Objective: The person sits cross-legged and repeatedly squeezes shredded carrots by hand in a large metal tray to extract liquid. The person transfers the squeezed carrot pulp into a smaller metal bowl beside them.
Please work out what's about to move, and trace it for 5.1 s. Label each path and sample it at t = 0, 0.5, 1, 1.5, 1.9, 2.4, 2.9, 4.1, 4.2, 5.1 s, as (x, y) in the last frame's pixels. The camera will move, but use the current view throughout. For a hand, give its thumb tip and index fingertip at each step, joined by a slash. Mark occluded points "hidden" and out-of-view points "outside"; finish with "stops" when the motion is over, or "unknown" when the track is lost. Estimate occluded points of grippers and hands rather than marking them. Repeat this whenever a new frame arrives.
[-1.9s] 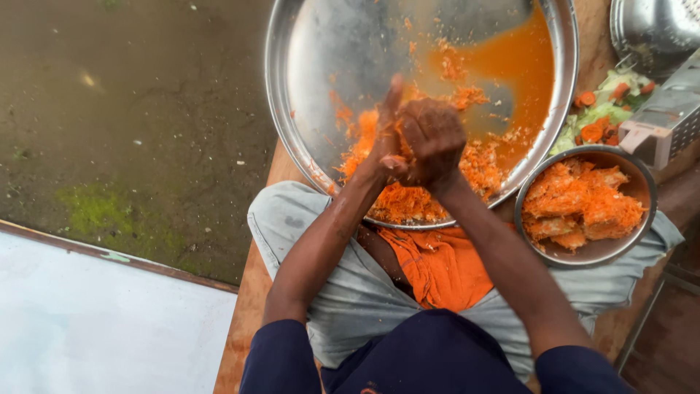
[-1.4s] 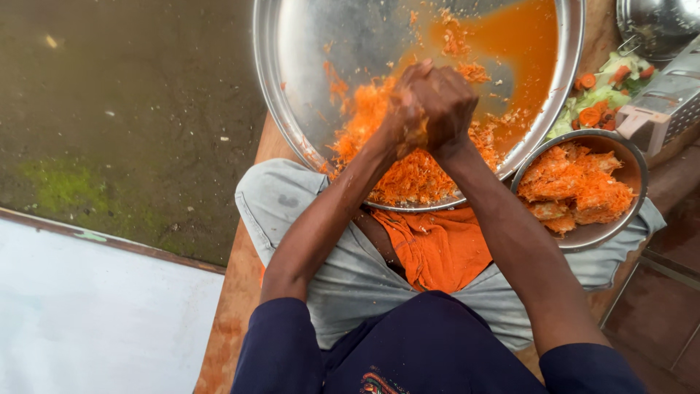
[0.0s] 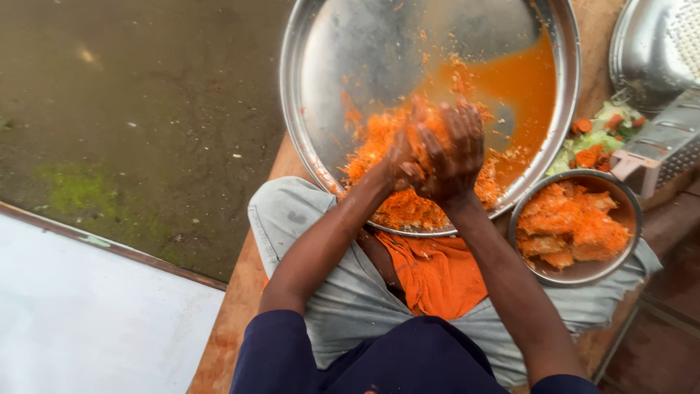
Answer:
left hand: (425, 118)/(450, 124) (428, 116)/(452, 122) (413, 82)/(452, 109) (417, 105)/(436, 116) (433, 124)/(438, 127) (419, 109)/(434, 121) (431, 108)/(446, 117) (410, 94)/(446, 114) (408, 91)/(445, 112) (408, 87)/(451, 107)
right hand: (406, 162)/(421, 124) (410, 143)/(423, 125) (409, 146)/(421, 120) (410, 128)/(412, 114) (410, 117)/(415, 107) (418, 111)/(420, 105) (408, 156)/(420, 124) (406, 141)/(418, 122) (407, 136)/(416, 116) (414, 146)/(422, 123)

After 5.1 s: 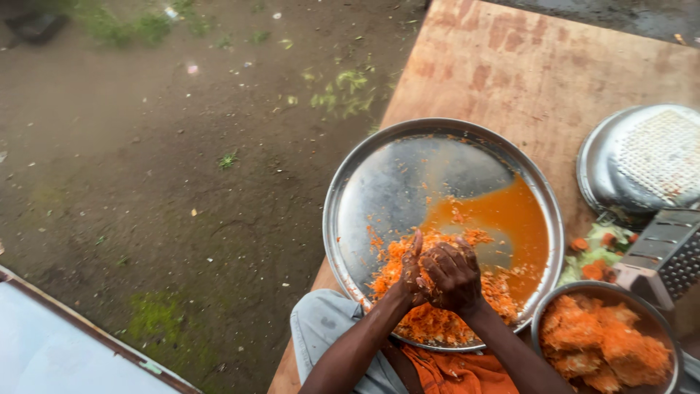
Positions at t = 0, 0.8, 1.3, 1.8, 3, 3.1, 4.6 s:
handful of shredded carrot: (430, 271) (423, 278) (425, 284) (424, 289) (437, 276) (435, 273) (424, 262)
left hand: (415, 232)/(449, 245) (449, 274)/(446, 280) (443, 279)/(447, 285) (443, 285)/(445, 290) (445, 280)/(442, 283) (445, 279)/(442, 282) (439, 251)/(434, 259)
right hand: (419, 273)/(424, 256) (411, 266)/(417, 257) (408, 269)/(414, 263) (411, 274)/(419, 270) (426, 281)/(433, 253) (427, 280)/(432, 252) (429, 254)/(427, 260)

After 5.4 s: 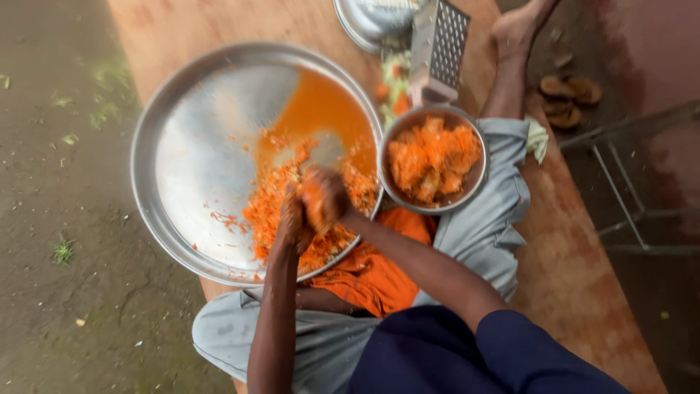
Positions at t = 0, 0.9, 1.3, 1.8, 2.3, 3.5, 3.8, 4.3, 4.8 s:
handful of shredded carrot: (314, 204) (395, 182) (396, 181) (406, 178) (416, 170) hidden hidden hidden hidden
handful of shredded carrot: hidden hidden hidden hidden hidden (280, 219) (270, 222) (244, 236) (249, 226)
left hand: (292, 183)/(318, 185) (402, 190)/(383, 161) (406, 187)/(383, 154) (406, 177)/(400, 148) (412, 174)/(397, 145) (269, 231)/(252, 207) (259, 249)/(242, 217) (228, 233)/(214, 224) (214, 242)/(209, 221)
right hand: (313, 188)/(310, 181) (394, 173)/(388, 145) (393, 167)/(387, 141) (409, 152)/(404, 139) (439, 140)/(423, 129) (296, 223)/(289, 205) (282, 228)/(275, 203) (257, 272)/(245, 236) (254, 220)/(265, 209)

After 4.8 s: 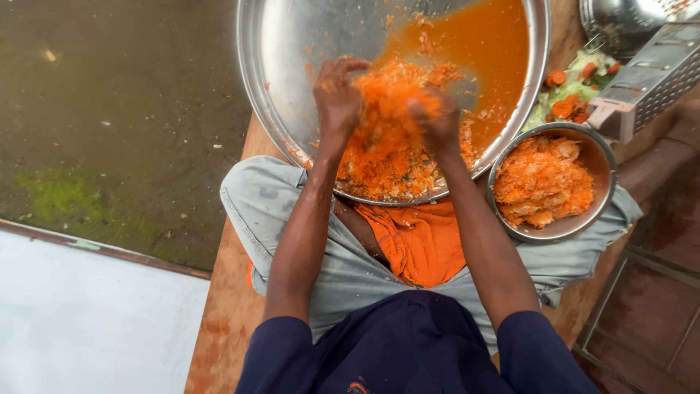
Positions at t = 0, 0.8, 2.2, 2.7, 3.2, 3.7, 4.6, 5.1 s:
handful of shredded carrot: (396, 103) (432, 106) (393, 117) (384, 132) (386, 122) (383, 100) (389, 127) (393, 118)
left hand: (350, 91)/(364, 66) (390, 90)/(409, 96) (378, 89)/(408, 99) (375, 86)/(410, 94) (374, 85)/(408, 93) (363, 66)/(405, 76) (377, 82)/(400, 97) (388, 89)/(403, 95)
right hand: (412, 102)/(417, 96) (464, 85)/(439, 77) (393, 119)/(404, 88) (367, 133)/(385, 108) (377, 110)/(382, 98) (388, 116)/(399, 79) (370, 124)/(381, 104) (386, 108)/(391, 97)

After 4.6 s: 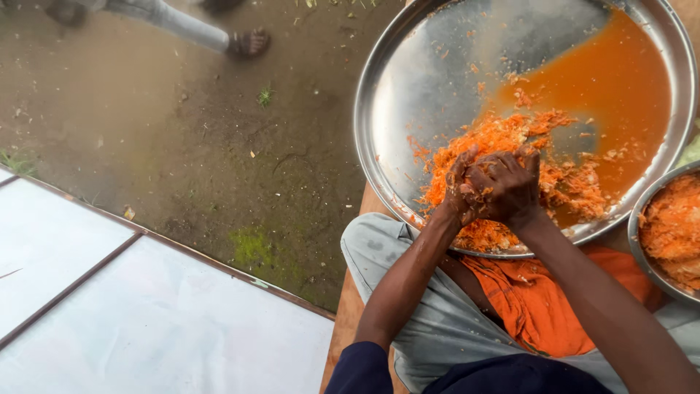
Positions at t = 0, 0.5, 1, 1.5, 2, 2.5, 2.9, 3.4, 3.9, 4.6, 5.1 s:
handful of shredded carrot: (481, 188) (485, 180) (480, 178) (490, 166) (478, 169) (472, 180) (479, 179) (447, 179) (434, 177) (473, 171) (474, 172)
left hand: (469, 149)/(493, 160) (483, 154)/(499, 158) (483, 154)/(491, 151) (482, 153)/(495, 149) (480, 157)/(499, 150) (473, 159)/(498, 148) (461, 156)/(481, 159) (444, 142)/(459, 148) (452, 169)/(451, 167) (469, 143)/(490, 143) (462, 140)/(493, 140)
right hand: (459, 186)/(471, 168) (470, 172)/(477, 162) (469, 161)/(475, 159) (478, 167)/(489, 139) (470, 180)/(469, 156) (472, 183)/(458, 170) (466, 191)/(474, 166) (460, 177)/(457, 168) (446, 168)/(453, 171) (463, 157)/(470, 156) (460, 156)/(466, 156)

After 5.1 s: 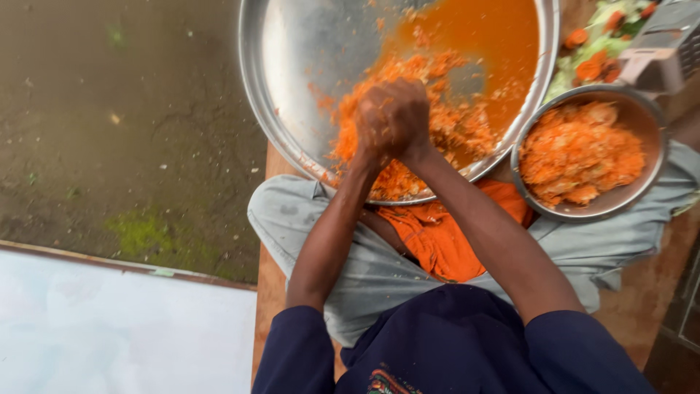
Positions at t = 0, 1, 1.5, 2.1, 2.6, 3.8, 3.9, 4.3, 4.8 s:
handful of shredded carrot: (383, 123) (409, 110) (409, 104) (392, 123) (394, 131) stops
left hand: (366, 87)/(398, 83) (392, 91)/(403, 87) (378, 87)/(407, 94) (380, 80)/(394, 86) (399, 96)/(404, 103) (418, 119)/(419, 116) (417, 118)/(419, 116) (405, 109)/(416, 107) (383, 96)/(420, 103)
right hand: (364, 108)/(372, 106) (397, 126)/(417, 94) (415, 102)/(413, 98) (377, 132)/(386, 109) (373, 125)/(376, 112) (382, 123)/(386, 125) (381, 123)/(390, 128) (378, 121)/(381, 122) (379, 140)/(384, 120)

